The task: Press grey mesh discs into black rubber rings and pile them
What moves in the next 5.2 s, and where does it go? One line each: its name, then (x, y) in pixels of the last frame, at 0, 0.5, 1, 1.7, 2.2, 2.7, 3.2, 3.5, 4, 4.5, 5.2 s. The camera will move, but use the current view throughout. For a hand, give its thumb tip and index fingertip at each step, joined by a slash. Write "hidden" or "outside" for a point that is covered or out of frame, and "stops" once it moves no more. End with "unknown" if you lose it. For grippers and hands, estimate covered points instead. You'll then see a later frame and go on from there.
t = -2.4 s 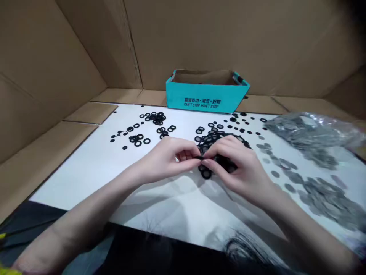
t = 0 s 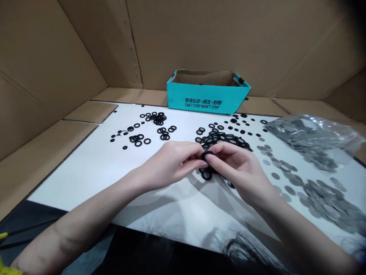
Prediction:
black rubber ring with mesh insert: (207, 155) (209, 156) (204, 162) hidden hidden hidden hidden hidden hidden hidden hidden
black rubber ring: hidden hidden hidden hidden hidden hidden (157, 127) (158, 127) (182, 132) (194, 141) (202, 149)
grey mesh disc: hidden hidden hidden hidden hidden (285, 169) (298, 165) (301, 163) (258, 145) (206, 142) (204, 149)
left hand: (206, 162)/(199, 166) (206, 160)/(200, 163) (194, 160)/(191, 169) (159, 127)/(160, 127) (159, 132)/(162, 130) (154, 129)/(159, 126) (153, 127)/(158, 125) (154, 127)/(159, 125) (180, 132)/(179, 131) (196, 144)/(192, 139) (203, 154)/(199, 147)
right hand: (203, 156)/(207, 158) (204, 158)/(209, 161) (202, 167)/(208, 172) (236, 141)/(235, 143) (283, 152)/(278, 152) (291, 174)/(290, 174) (298, 165)/(306, 170) (301, 164)/(305, 168) (262, 147)/(263, 149) (205, 141)/(210, 149) (203, 146)/(208, 156)

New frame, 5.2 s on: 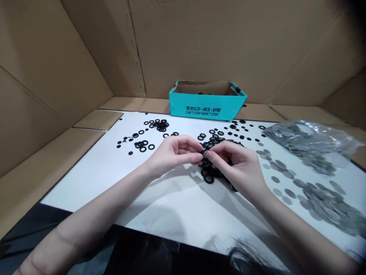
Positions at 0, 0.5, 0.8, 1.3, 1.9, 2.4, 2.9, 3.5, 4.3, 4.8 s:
black rubber ring: (204, 154) (204, 158) (204, 158) (203, 160) (202, 161) (199, 162) (205, 157) (201, 161) (200, 164) (205, 159)
grey mesh disc: (206, 154) (205, 158) (205, 159) (203, 160) (202, 161) (199, 162) (205, 157) (202, 161) (201, 164) (205, 159)
left hand: (205, 158)/(202, 152) (205, 157)/(202, 161) (202, 158)/(200, 160) (200, 162)/(198, 163) (200, 164)/(196, 166) (194, 164)/(193, 168) (205, 159)/(202, 163) (200, 164)/(198, 167) (198, 169)/(198, 170) (205, 162)/(203, 164)
right hand: (205, 152)/(210, 160) (204, 158)/(208, 167) (204, 162)/(207, 167) (209, 160)/(209, 167) (208, 162)/(209, 170) (206, 162)/(207, 169) (210, 159)/(212, 168) (209, 161)/(212, 170) (207, 165)/(210, 174) (208, 161)/(213, 172)

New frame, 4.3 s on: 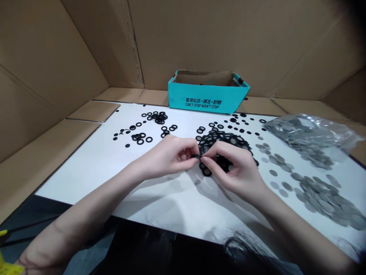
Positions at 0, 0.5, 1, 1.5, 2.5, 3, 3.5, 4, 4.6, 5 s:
black rubber ring: (198, 157) (204, 151) (201, 154) (202, 154) (204, 150) (204, 150) (208, 154) (208, 150) stops
grey mesh disc: (199, 157) (204, 151) (201, 154) (202, 154) (204, 150) (204, 150) (208, 154) (208, 150) stops
left hand: (196, 161)/(196, 163) (204, 154)/(201, 156) (199, 158)/(199, 160) (202, 158)/(199, 161) (204, 153)/(202, 152) (205, 156)/(201, 154) (213, 162)/(210, 157) (211, 152)/(207, 153) (207, 151)/(204, 156) (204, 151)/(200, 159)
right hand: (205, 157)/(208, 166) (207, 153)/(212, 165) (208, 153)/(209, 159) (208, 154)/(211, 163) (204, 150)/(210, 157) (209, 151)/(212, 158) (209, 149)/(211, 161) (200, 153)/(205, 155) (210, 150)/(212, 154) (211, 152)/(214, 157)

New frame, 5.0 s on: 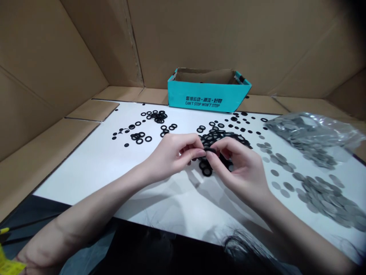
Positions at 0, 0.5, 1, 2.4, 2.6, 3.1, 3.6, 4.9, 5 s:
left hand: (203, 151)/(200, 159) (205, 153)/(207, 154) (197, 147)/(201, 155) (198, 150)/(196, 159) (205, 156)/(199, 160) (197, 153)/(194, 161) (205, 154)/(197, 161) (170, 125)/(169, 129) (166, 124)/(165, 127)
right hand: (211, 152)/(214, 157) (212, 151)/(215, 155) (211, 153)/(212, 158) (208, 156)/(207, 159) (208, 152)/(209, 155) (207, 156)/(208, 159) (208, 152)/(209, 153) (241, 137)/(244, 136) (238, 138)/(240, 139)

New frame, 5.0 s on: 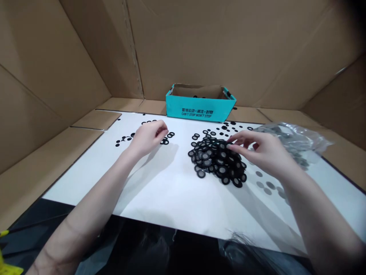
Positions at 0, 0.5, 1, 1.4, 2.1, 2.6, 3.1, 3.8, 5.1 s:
black rubber ring: hidden hidden hidden hidden (146, 130) (185, 98) (197, 107) (186, 115) (193, 131)
grey mesh disc: hidden hidden hidden hidden (279, 169) (242, 103) (243, 81) (191, 116) (193, 131)
left hand: (166, 132)/(165, 135) (161, 131)/(162, 134) (155, 133)/(154, 133) (141, 146)/(139, 141) (150, 134)/(144, 131) (187, 96)/(180, 99) (196, 102)/(195, 103) (191, 117)/(184, 115) (192, 131)/(188, 134)
right hand: (226, 144)/(229, 145) (215, 152)/(214, 150) (261, 150)/(253, 155) (273, 173)/(276, 175) (280, 168)/(281, 170) (242, 103)/(243, 103) (248, 70)/(246, 73) (192, 111)/(192, 112) (196, 135)/(201, 140)

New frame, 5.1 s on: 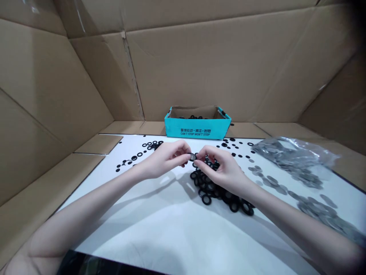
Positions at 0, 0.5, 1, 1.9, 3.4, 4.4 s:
left hand: (191, 157)/(188, 159) (190, 156)/(186, 159) (189, 162)/(187, 163) (188, 166)/(187, 169) (192, 167)/(189, 169) (195, 160)/(192, 162)
right hand: (195, 160)/(201, 166) (198, 161)/(204, 167) (194, 166)/(199, 171) (193, 166)/(197, 171) (194, 167)/(201, 175) (197, 162)/(207, 172)

